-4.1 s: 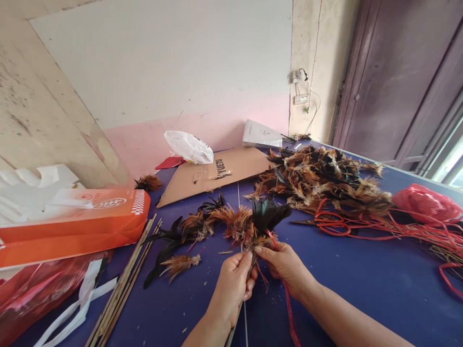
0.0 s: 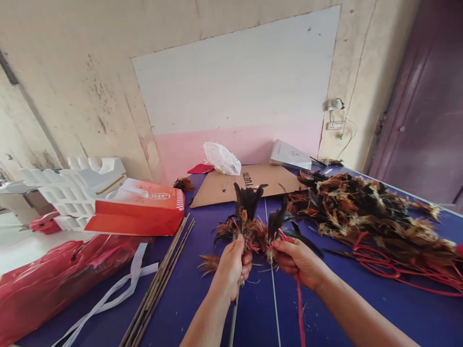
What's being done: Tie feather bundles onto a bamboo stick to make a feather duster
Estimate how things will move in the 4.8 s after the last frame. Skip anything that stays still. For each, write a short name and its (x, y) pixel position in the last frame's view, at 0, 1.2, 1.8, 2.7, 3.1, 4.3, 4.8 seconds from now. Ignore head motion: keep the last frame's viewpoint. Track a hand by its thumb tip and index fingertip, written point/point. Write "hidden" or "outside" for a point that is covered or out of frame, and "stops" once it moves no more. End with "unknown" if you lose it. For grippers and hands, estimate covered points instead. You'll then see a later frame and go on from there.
bamboo stick with feather head: (243, 237) (269, 250) (282, 259) (287, 260) (285, 259) (274, 259) (264, 252)
red plastic string: (300, 304) (297, 312) (312, 310) (322, 323) (319, 322) (327, 330) outside
black feather bundle: (279, 226) (297, 226) (316, 235) (318, 229) (315, 231) hidden hidden
left hand: (246, 232)/(247, 251) (279, 252)/(274, 269) (288, 260)/(291, 279) (283, 258)/(292, 275) (285, 258)/(286, 275) (276, 252)/(278, 269) (270, 251)/(274, 260)
right hand: (273, 241)/(278, 249) (274, 246)/(279, 253) (280, 256)/(286, 260) (286, 256)/(287, 261) (283, 255)/(284, 258) (284, 263)/(281, 258) (285, 275)/(284, 276)

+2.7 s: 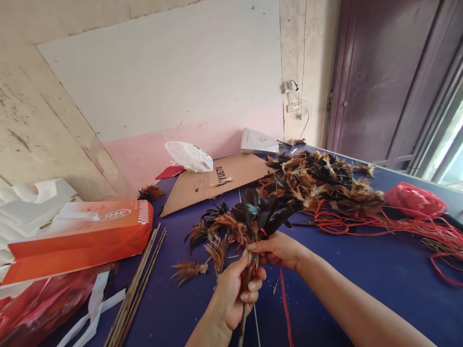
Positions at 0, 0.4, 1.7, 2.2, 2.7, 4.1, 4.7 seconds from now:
bamboo stick with feather head: (252, 249) (250, 249) (240, 252) (231, 247) (234, 248) (227, 247) (203, 242)
red plastic string: (284, 299) (282, 299) (290, 303) (302, 317) hidden hidden (303, 297)
left hand: (249, 248)/(259, 262) (250, 248)/(253, 263) (240, 245)/(245, 260) (236, 245)/(241, 252) (235, 244)/(240, 254) (228, 242)/(234, 249) (206, 238)/(212, 243)
right hand: (249, 246)/(253, 250) (247, 246)/(250, 248) (249, 253)/(249, 248) (255, 263)/(254, 264) unknown

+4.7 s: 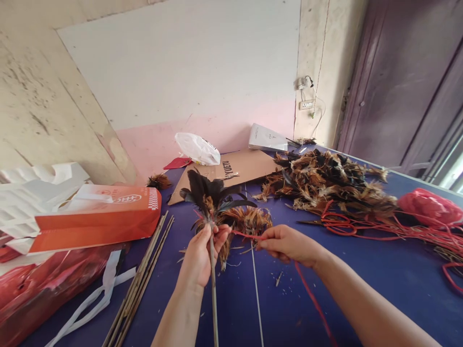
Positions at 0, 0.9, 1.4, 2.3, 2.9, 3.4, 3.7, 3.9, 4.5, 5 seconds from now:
bamboo stick with feather head: (211, 229) (233, 234) (238, 236) (244, 233) (253, 246) (269, 256) (270, 258) (269, 257) (265, 255) (263, 255)
red plastic string: (307, 289) (290, 291) (283, 302) (296, 301) (291, 307) (308, 315) (309, 314) (306, 315) (282, 320) (293, 317)
left hand: (214, 226)/(220, 231) (234, 232)/(239, 238) (241, 232)/(247, 238) (247, 229)/(251, 239) (256, 248)/(256, 260) (271, 264)/(269, 275) (273, 268)/(268, 281) unknown
right hand: (260, 245)/(257, 249) (260, 224)/(256, 226) (266, 221)/(260, 222) (266, 222)/(263, 224) (256, 228)/(258, 232) (264, 248)/(261, 248) (260, 254)/(261, 250) (252, 238)/(249, 236) (265, 252)/(267, 264) (270, 259)/(282, 277)

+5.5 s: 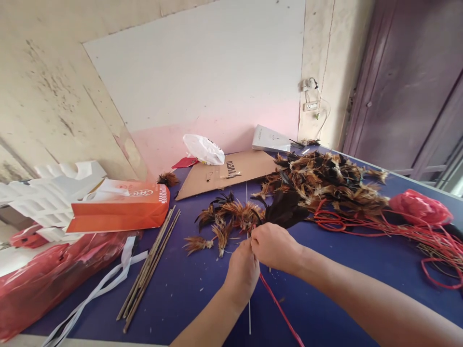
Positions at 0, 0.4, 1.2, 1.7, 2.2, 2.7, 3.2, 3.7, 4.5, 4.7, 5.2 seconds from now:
red plastic string: (275, 301) (266, 296) (271, 294) (280, 297) (284, 296) (284, 296) (281, 288) (281, 287) (299, 280) (299, 278) (285, 290)
left hand: (260, 251)/(259, 256) (250, 237)/(253, 249) (252, 240)/(254, 251) (263, 240)/(266, 254) (256, 253)/(263, 256) (262, 258)/(264, 261) (261, 244)/(261, 250) (262, 247)/(265, 252) (260, 249)/(265, 254) (259, 243)/(261, 254) (260, 243)/(260, 253)
right hand: (256, 239)/(258, 249) (263, 243)/(259, 250) (261, 244)/(264, 255) (262, 238)/(269, 249) (261, 243)/(266, 253) (263, 247)/(266, 255) (261, 251)/(273, 256) (259, 233)/(269, 254) (265, 232)/(262, 247) (269, 237)/(264, 245) (263, 248)/(259, 243)

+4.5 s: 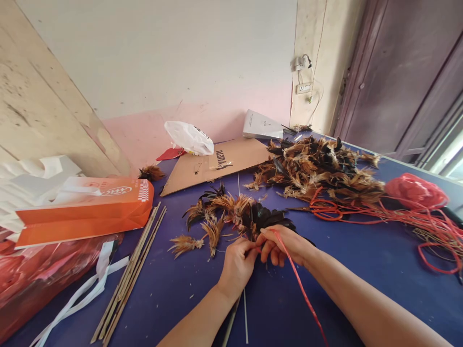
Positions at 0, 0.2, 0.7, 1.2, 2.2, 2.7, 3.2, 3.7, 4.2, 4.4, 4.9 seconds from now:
red plastic string: (298, 280) (300, 278) (284, 292) (285, 295) (286, 296) (287, 296) (287, 295) (287, 294) (287, 293) (286, 294) (281, 284)
left hand: (256, 247)/(261, 253) (254, 241)/(256, 252) (255, 242)/(255, 251) (252, 238)/(252, 247) (248, 248)/(255, 244) (250, 249)/(252, 255) (251, 251)/(251, 248) (245, 253)/(246, 259) (236, 261)/(234, 265) (246, 260)/(240, 266) (242, 238)/(236, 253)
right hand: (260, 229)/(257, 245) (265, 236)/(259, 244) (258, 247)/(254, 241) (255, 248)/(253, 247) (256, 247)/(258, 253) stops

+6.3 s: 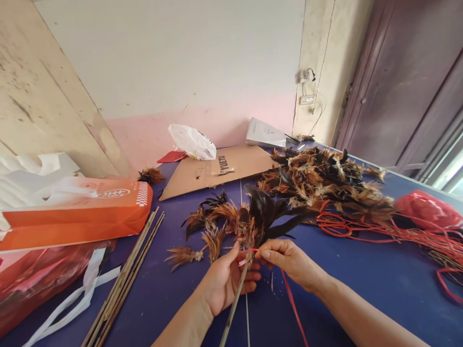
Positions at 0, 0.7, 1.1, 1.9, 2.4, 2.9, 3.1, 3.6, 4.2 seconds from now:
bamboo stick with feather head: (250, 253) (255, 257) (255, 258) (182, 222) (169, 222) (166, 222) (179, 222) (209, 233) (217, 232)
red plastic string: (292, 299) (295, 313) (292, 313) (238, 279) (226, 283) (216, 281) (218, 282) (230, 289) (240, 290)
brown feather bundle: (213, 242) (213, 242) (213, 242) (213, 242) (213, 242) (215, 247) (235, 224) (235, 210) (235, 210)
left hand: (240, 243)/(253, 256) (254, 260)/(260, 271) (261, 264)/(256, 280) (185, 231)/(186, 222) (171, 230)/(173, 219) (168, 229)/(168, 220) (181, 224)/(187, 221) (208, 231)/(216, 232) (221, 238)/(222, 226)
right hand: (263, 252)/(259, 261) (260, 255)/(264, 261) (259, 257)/(263, 262) (253, 261)/(253, 282) (228, 250)/(223, 254) (227, 252)/(229, 255) (236, 229)/(240, 237) (225, 223)/(228, 229) (226, 223)/(229, 231)

